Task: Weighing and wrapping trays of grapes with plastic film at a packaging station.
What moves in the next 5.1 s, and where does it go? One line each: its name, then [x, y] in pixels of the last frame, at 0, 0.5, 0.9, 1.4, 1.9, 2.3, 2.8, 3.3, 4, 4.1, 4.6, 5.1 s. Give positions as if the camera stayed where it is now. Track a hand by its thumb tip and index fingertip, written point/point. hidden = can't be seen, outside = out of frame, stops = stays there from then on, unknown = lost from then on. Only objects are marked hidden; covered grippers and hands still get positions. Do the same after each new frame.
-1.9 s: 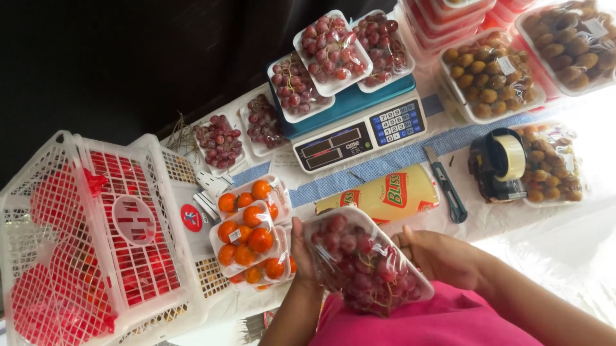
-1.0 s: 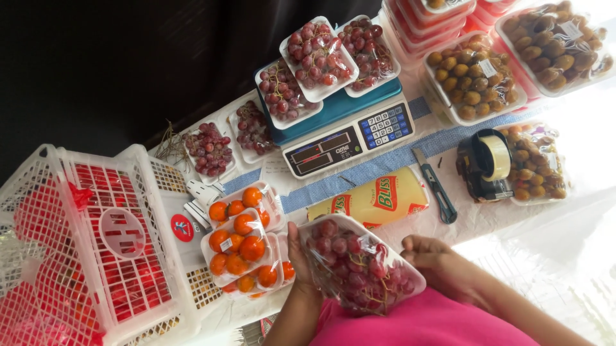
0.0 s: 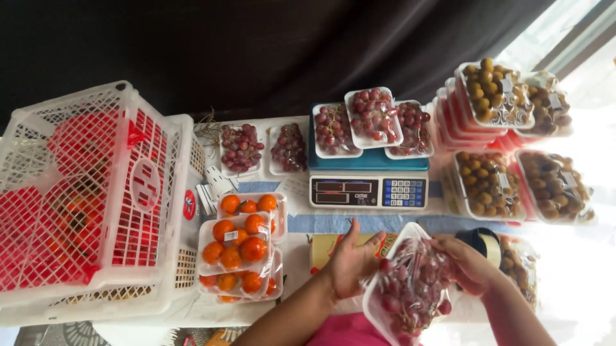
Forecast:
film-wrapped white tray of red grapes: [409, 285] [384, 221] [366, 243] [367, 251] [363, 253] [366, 269] [366, 279] [378, 285] [383, 288] [381, 287] [350, 270] [339, 255]
left hand: [353, 220]/[387, 236] [323, 224]/[357, 204] [304, 227]/[349, 206] [306, 233]/[348, 215] [305, 234]/[349, 216] [305, 244]/[355, 231] [305, 248]/[352, 238] [316, 245]/[368, 243] [325, 241]/[378, 243] [326, 243]/[372, 246] [298, 238]/[345, 233] [283, 237]/[322, 220]
right hand: [430, 244]/[419, 250] [424, 242]/[410, 223] [425, 230]/[420, 228] [402, 224]/[397, 232] [417, 221]/[418, 229] [423, 231]/[417, 236] [422, 237]/[419, 236] [435, 227]/[430, 230] [395, 251]/[391, 242] [389, 258]/[384, 247] [391, 272]/[386, 267] [404, 261]/[404, 266]

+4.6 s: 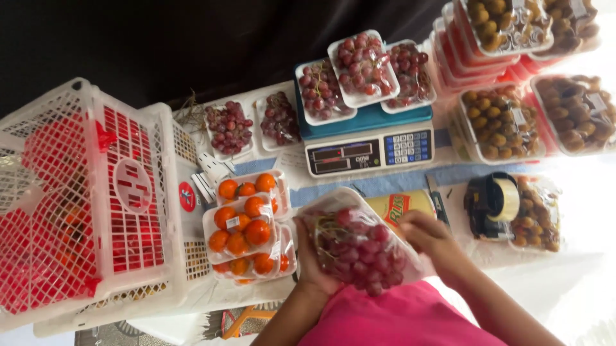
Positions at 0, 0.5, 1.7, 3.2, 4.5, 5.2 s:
film-wrapped white tray of red grapes: [358, 242] [344, 229] [338, 237] [340, 248] [367, 287] [400, 242]
left hand: [298, 218]/[347, 205] [281, 220]/[322, 195] [278, 223]/[324, 202] [274, 228]/[318, 212] [323, 239]/[385, 264] [384, 251]/[348, 198]
right hand: [402, 237]/[396, 233] [414, 226]/[415, 231] [389, 239]/[395, 235] [406, 242]/[395, 256] [366, 276]/[358, 281] [432, 228]/[429, 219]

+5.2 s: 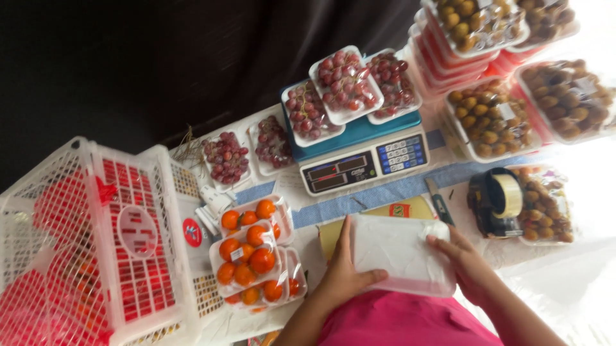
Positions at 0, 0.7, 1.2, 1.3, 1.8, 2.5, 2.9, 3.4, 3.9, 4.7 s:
film-wrapped white tray of red grapes: [401, 255] [551, 107] [535, 106] stops
left hand: [383, 269]/[343, 218] [521, 88]/[502, 64] [494, 217]/[482, 201] [496, 234]/[483, 215] [514, 237]/[503, 227] [508, 236]/[498, 229] [504, 237]/[494, 228] [503, 238]/[500, 239] [569, 128]/[553, 135] [555, 58]/[542, 54]
right hand: [430, 238]/[427, 227] [609, 118]/[610, 119] [583, 117]/[590, 118] [582, 122]/[596, 123] [592, 137]/[603, 141] [527, 242]/[522, 247] [533, 315]/[530, 322] [523, 309]/[515, 303] [595, 219]/outside [601, 121]/outside

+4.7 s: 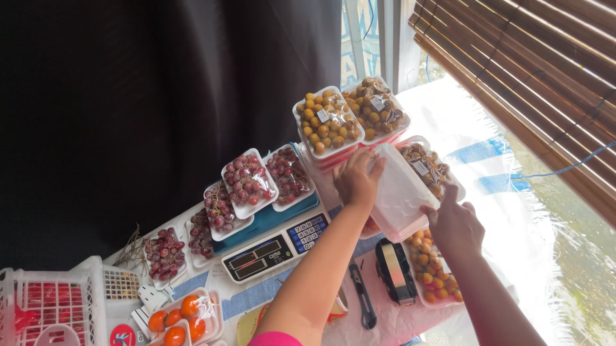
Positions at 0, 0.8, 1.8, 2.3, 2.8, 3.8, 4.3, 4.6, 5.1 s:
left hand: [383, 159]/[375, 156] [375, 152]/[359, 151] [406, 307]/[400, 297] [413, 305]/[410, 314] [393, 281]/[388, 293] [358, 173]/[351, 167] [363, 174]/[335, 155] [357, 172]/[347, 162] [336, 167]/[341, 170]
right hand: [423, 207]/[445, 187] [431, 292]/[431, 286] outside outside outside/[473, 311] [402, 229]/[437, 192] [397, 232]/[434, 191] [404, 232]/[428, 222] unknown

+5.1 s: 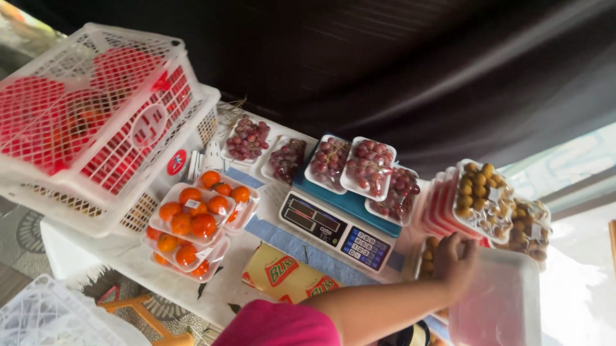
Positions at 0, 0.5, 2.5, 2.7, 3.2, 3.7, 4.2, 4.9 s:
film-wrapped white tray of red grapes: [495, 298] [428, 238] hidden hidden hidden [401, 175] stops
sheet of white label stickers: [195, 165] [195, 165] [189, 147] [192, 132] [227, 151] [242, 210] [271, 203] [245, 224]
left hand: [472, 242]/[471, 247] [342, 204]/[348, 204] [188, 172]/[187, 166] [190, 156]/[196, 147] [207, 167]/[215, 160] [233, 213]/[242, 222] [244, 206]/[258, 195] [247, 225]/[257, 227]

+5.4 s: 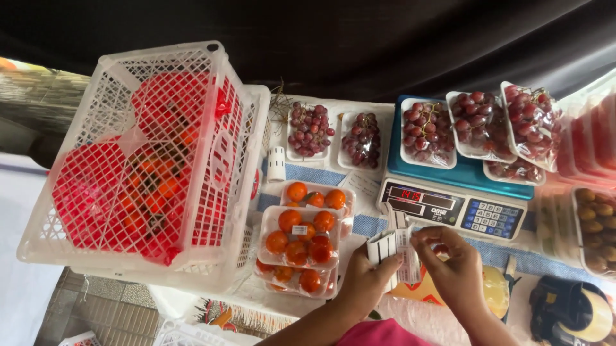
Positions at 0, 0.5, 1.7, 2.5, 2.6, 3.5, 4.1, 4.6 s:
sheet of white label stickers: [397, 252] [375, 251] [373, 239] [382, 237] [382, 237] [381, 226] [396, 236] [398, 233]
left hand: [403, 257]/[399, 270] [395, 243]/[397, 247] [378, 225]/[372, 224] [384, 222]/[382, 224] [383, 222]/[382, 222] [379, 214]/[379, 209] [375, 219]/[384, 219] [378, 219]/[386, 219]
right hand: [414, 242]/[414, 241] [407, 236]/[398, 231] [433, 113]/[425, 120] [433, 118]/[428, 124] [434, 124]/[431, 123] [386, 202]/[380, 201] [397, 204]/[393, 204] [399, 198]/[392, 195]

